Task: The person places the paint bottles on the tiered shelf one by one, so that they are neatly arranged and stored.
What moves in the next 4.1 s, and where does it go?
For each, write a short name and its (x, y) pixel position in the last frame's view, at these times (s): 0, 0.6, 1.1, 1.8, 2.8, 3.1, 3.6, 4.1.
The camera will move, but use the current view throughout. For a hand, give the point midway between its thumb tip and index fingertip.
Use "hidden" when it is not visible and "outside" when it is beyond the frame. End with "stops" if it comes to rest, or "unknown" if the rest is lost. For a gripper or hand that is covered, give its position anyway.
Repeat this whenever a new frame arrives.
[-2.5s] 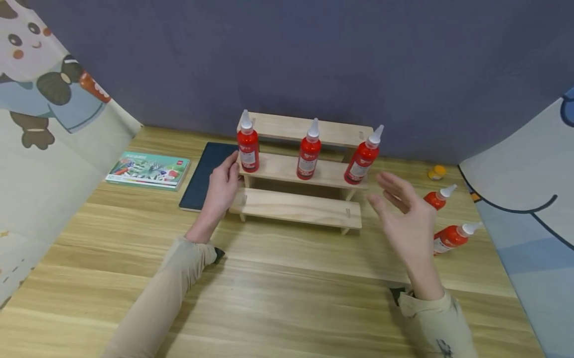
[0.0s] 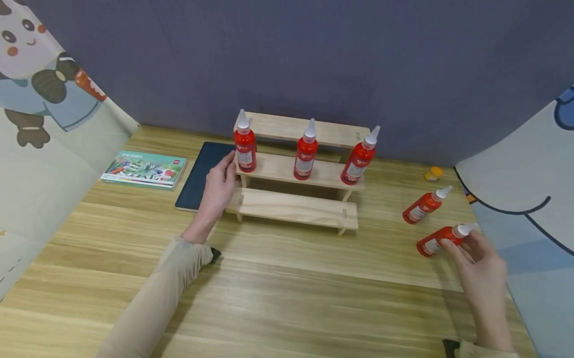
red paint bottle with white nozzle: (442, 240) (442, 239) (440, 239) (426, 226) (396, 212) (391, 211) (384, 208) (374, 205)
right hand: (456, 235) (460, 235) (459, 236) (443, 222) (408, 208) (403, 207) (398, 204) (385, 199)

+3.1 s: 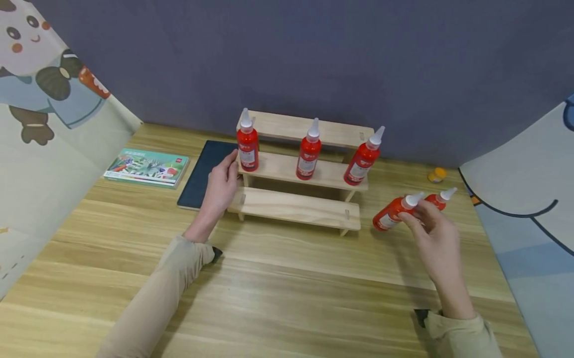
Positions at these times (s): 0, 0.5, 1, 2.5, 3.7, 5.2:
red paint bottle with white nozzle: (395, 213) (387, 209) (378, 206) (358, 204) stops
right hand: (407, 209) (401, 205) (388, 200) (367, 198) (399, 189) (459, 188)

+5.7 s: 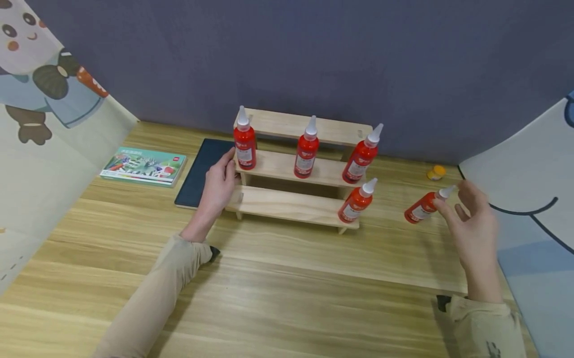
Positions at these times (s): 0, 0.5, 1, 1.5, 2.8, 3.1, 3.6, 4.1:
red paint bottle with white nozzle: (426, 206) (426, 206) (427, 205) (427, 205) (428, 206) (426, 208) (423, 211) (415, 213)
right hand: (458, 189) (448, 191) (441, 197) (438, 200) (440, 199) (441, 202) (439, 203) (428, 205)

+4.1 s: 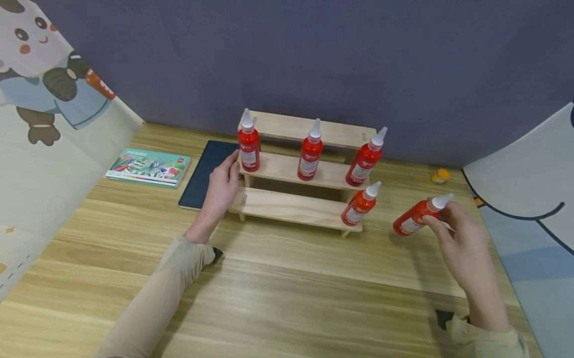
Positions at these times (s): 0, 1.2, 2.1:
red paint bottle with white nozzle: (419, 217) (363, 226) (318, 209)
right hand: (432, 208) (370, 223) (323, 204)

